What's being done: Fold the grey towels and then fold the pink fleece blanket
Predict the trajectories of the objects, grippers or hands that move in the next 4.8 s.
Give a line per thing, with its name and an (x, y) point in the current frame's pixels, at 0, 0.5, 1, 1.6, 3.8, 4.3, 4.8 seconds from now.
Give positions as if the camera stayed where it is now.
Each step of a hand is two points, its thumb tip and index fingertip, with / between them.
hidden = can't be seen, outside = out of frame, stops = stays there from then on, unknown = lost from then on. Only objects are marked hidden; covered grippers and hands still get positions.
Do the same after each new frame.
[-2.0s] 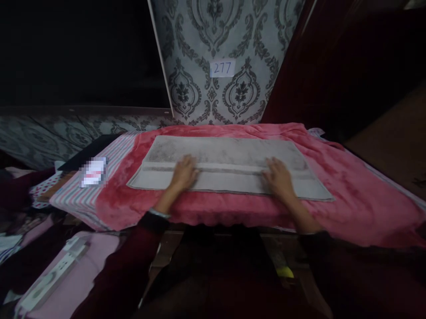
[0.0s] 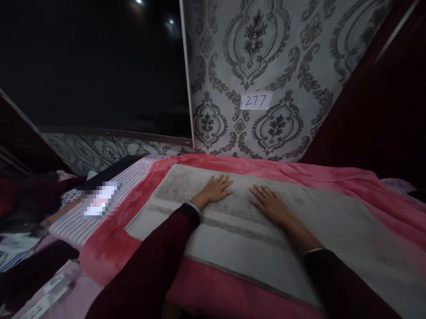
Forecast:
grey towel: (256, 226) (256, 226) (256, 226) (256, 226) hidden (297, 241) (299, 236)
left hand: (231, 191)/(232, 181) (181, 169)/(183, 165) (243, 186)/(245, 178) (183, 168)/(178, 164) unknown

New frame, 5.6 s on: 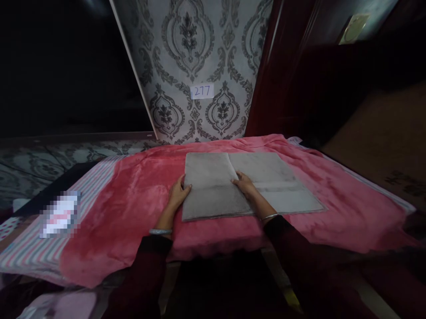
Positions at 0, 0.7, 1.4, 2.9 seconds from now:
left hand: (190, 185)/(185, 176) (191, 189)/(188, 177) (220, 205)/(223, 187) (205, 168)/(206, 161)
right hand: (230, 180)/(229, 172) (228, 181)/(228, 169) (211, 164)/(209, 157) unknown

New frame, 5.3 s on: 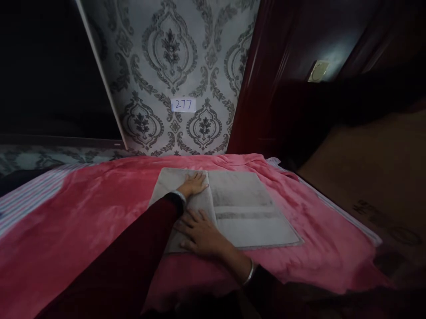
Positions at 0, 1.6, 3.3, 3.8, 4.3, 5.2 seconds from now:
grey towel: (218, 208) (218, 212) (215, 217) (213, 218) (195, 238) (205, 229)
right hand: (178, 249)/(172, 225) (218, 241)/(212, 225) (173, 253)/(173, 224) (190, 240)/(178, 222) (166, 270)/(155, 257) (193, 199)/(196, 191)

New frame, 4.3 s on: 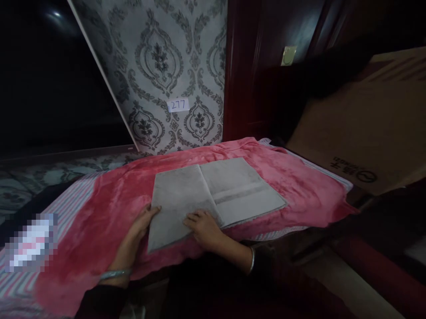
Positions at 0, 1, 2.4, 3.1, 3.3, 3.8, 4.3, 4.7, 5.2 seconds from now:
left hand: (163, 203)/(162, 201) (176, 204)/(172, 193) (177, 206)/(174, 194) (175, 184)/(171, 178) (177, 184)/(171, 178) (177, 184)/(173, 177) (186, 208)/(184, 194) stops
right hand: (193, 228)/(183, 223) (201, 182)/(202, 176) (188, 180)/(192, 173) (181, 180)/(183, 174) (182, 179)/(185, 174) (196, 181)/(196, 174) (192, 197)/(191, 186) (217, 192)/(216, 182) (263, 182)/(264, 180)

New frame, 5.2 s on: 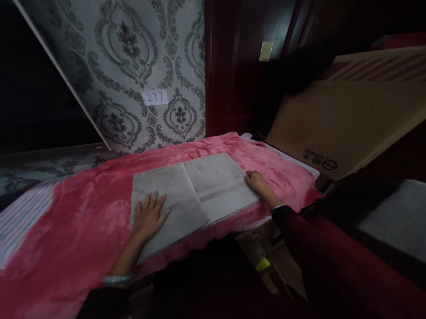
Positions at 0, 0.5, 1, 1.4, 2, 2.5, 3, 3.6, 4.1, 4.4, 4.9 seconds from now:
grey towel: (194, 197) (195, 197) (173, 204) stops
left hand: (166, 209)/(164, 196) (167, 210)/(165, 196) (157, 195)/(159, 191) (170, 189)/(158, 183) (160, 191)/(158, 179) (164, 201)/(158, 185) (163, 189)/(156, 179) (164, 181)/(164, 172) (171, 182)/(167, 176) (172, 177)/(173, 172) (173, 178)/(172, 172)
right hand: (245, 177)/(246, 175) (240, 177)/(235, 172) (181, 206)/(172, 190) (188, 228)/(172, 209) (169, 241)/(155, 228) (209, 201)/(207, 190) (195, 204)/(193, 188) (179, 192)/(176, 182) (174, 195)/(172, 184) (173, 197)/(169, 186) (165, 234)/(157, 218)

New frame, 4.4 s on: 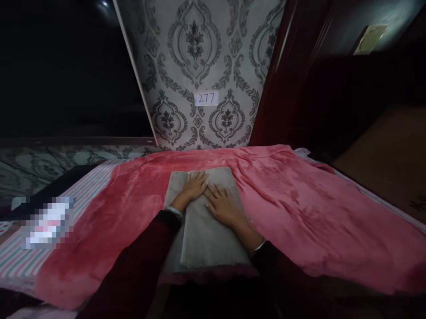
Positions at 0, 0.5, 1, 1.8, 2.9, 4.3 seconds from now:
left hand: (207, 182)/(209, 175) (208, 182)/(208, 175) (209, 196)/(211, 186) (205, 203)/(206, 190) (207, 184)/(200, 173) (209, 197)/(209, 184)
right hand: (205, 204)/(202, 190) (192, 247)/(186, 224) (193, 264)/(186, 237) (190, 279)/(182, 249) (188, 288)/(175, 258) (196, 267)/(187, 242)

